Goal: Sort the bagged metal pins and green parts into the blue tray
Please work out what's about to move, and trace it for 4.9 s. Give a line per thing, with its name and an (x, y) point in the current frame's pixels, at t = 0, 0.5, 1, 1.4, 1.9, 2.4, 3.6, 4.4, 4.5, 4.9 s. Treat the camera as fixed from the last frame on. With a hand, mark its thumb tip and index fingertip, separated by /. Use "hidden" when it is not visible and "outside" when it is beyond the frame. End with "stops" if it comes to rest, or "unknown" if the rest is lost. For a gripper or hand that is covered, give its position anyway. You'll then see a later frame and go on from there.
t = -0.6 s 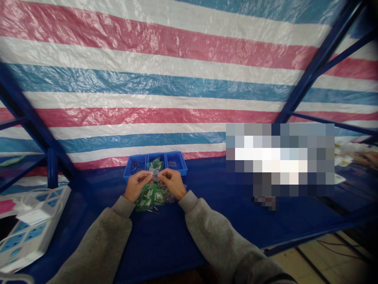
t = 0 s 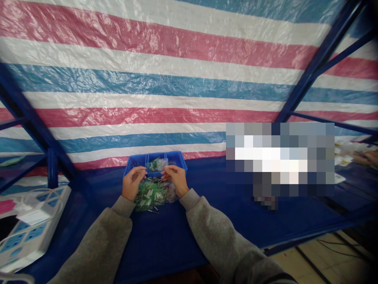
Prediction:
left hand: (146, 172)/(146, 169) (146, 173)/(147, 171) (146, 173)/(147, 171) (149, 175)/(150, 172) (153, 178)/(152, 177) (152, 177)/(152, 177) (150, 176)/(150, 181) (147, 173)/(148, 171) (148, 174)/(149, 170) (151, 176)/(151, 171)
right hand: (165, 168)/(165, 169) (164, 185)/(164, 183) (162, 186)/(162, 186) (158, 177)/(159, 178) (158, 175)/(158, 176) (159, 173)/(158, 176) (157, 177)/(156, 177) (161, 173)/(157, 175) (162, 172)/(158, 173) (156, 178)/(156, 180)

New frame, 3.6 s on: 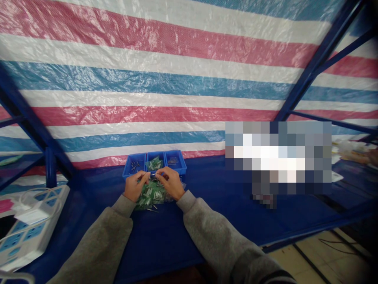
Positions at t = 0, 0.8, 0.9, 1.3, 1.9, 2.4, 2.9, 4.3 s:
small metal pin: (152, 174) (151, 171) (152, 171) (151, 173) (151, 175) (154, 174) (150, 172) (138, 164)
left hand: (149, 175)/(149, 180) (147, 172)/(148, 170) (148, 173)/(149, 169) (151, 175)/(151, 170) (148, 174)/(147, 181) (151, 176)/(151, 174) (147, 173)/(147, 175) (139, 168)/(139, 163)

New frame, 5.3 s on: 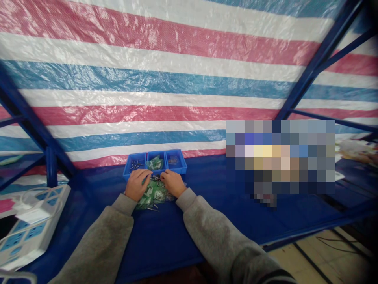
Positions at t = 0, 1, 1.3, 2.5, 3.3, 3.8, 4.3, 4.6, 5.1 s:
small metal pin: hidden (161, 169) (157, 173) (155, 174) (152, 175) (152, 174) (153, 172) stops
left hand: (150, 176)/(153, 174) (151, 176)/(154, 171) (153, 177)/(153, 175) (151, 177)/(152, 179) (150, 175)/(147, 184) (150, 176)/(149, 184) (149, 174)/(152, 172) stops
right hand: (162, 179)/(162, 179) (163, 169)/(162, 171) (160, 169)/(161, 172) (159, 172)/(158, 177) (155, 176)/(155, 178) (157, 174)/(156, 176) (157, 174)/(158, 180) (160, 171)/(158, 177) (161, 170)/(159, 173)

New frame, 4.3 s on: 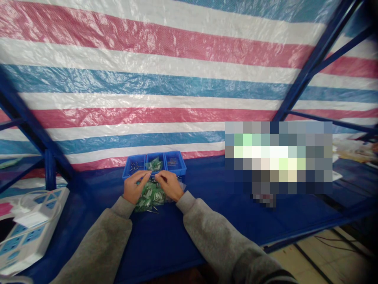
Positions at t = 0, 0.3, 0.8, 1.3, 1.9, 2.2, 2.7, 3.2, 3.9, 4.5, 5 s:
small metal pin: (155, 209) (155, 209) (155, 209) (155, 209) (155, 209) (155, 209) (155, 209) (156, 209) (156, 205) (160, 180) (157, 175)
left hand: (149, 176)/(151, 174) (150, 176)/(153, 174) (148, 175)/(151, 173) (150, 176)/(151, 173) (150, 177)/(149, 182) (148, 176)/(150, 174) (140, 171)/(139, 164) (142, 174)/(143, 168) (143, 174)/(145, 172) (151, 180)/(155, 176) (153, 180)/(154, 175)
right hand: (156, 176)/(157, 182) (159, 173)/(158, 179) (160, 172)/(158, 175) (157, 175)/(156, 178) (157, 175)/(156, 180) (158, 175)/(156, 180) (160, 173)/(158, 178) (158, 216)/(161, 211) (158, 211)/(159, 206) (162, 186)/(162, 186) (160, 176)/(158, 177)

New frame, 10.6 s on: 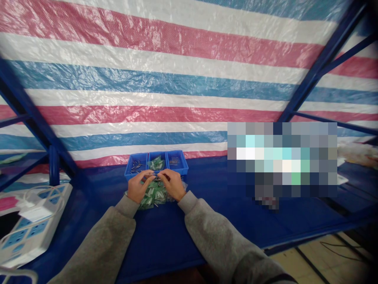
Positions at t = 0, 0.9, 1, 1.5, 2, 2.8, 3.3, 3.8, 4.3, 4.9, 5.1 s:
small metal pin: (156, 175) (154, 172) (154, 172) (156, 173) (154, 169) (148, 169) (149, 170) (148, 170) (156, 172) stops
right hand: (159, 176)/(157, 178) (162, 173)/(160, 177) (161, 173)/(160, 177) (162, 173)/(160, 177) (163, 172)/(160, 173) (168, 187)/(164, 185) (161, 192)/(163, 190) (163, 182)/(163, 183) (162, 172)/(161, 174) (158, 175)/(158, 175) (159, 174)/(158, 178)

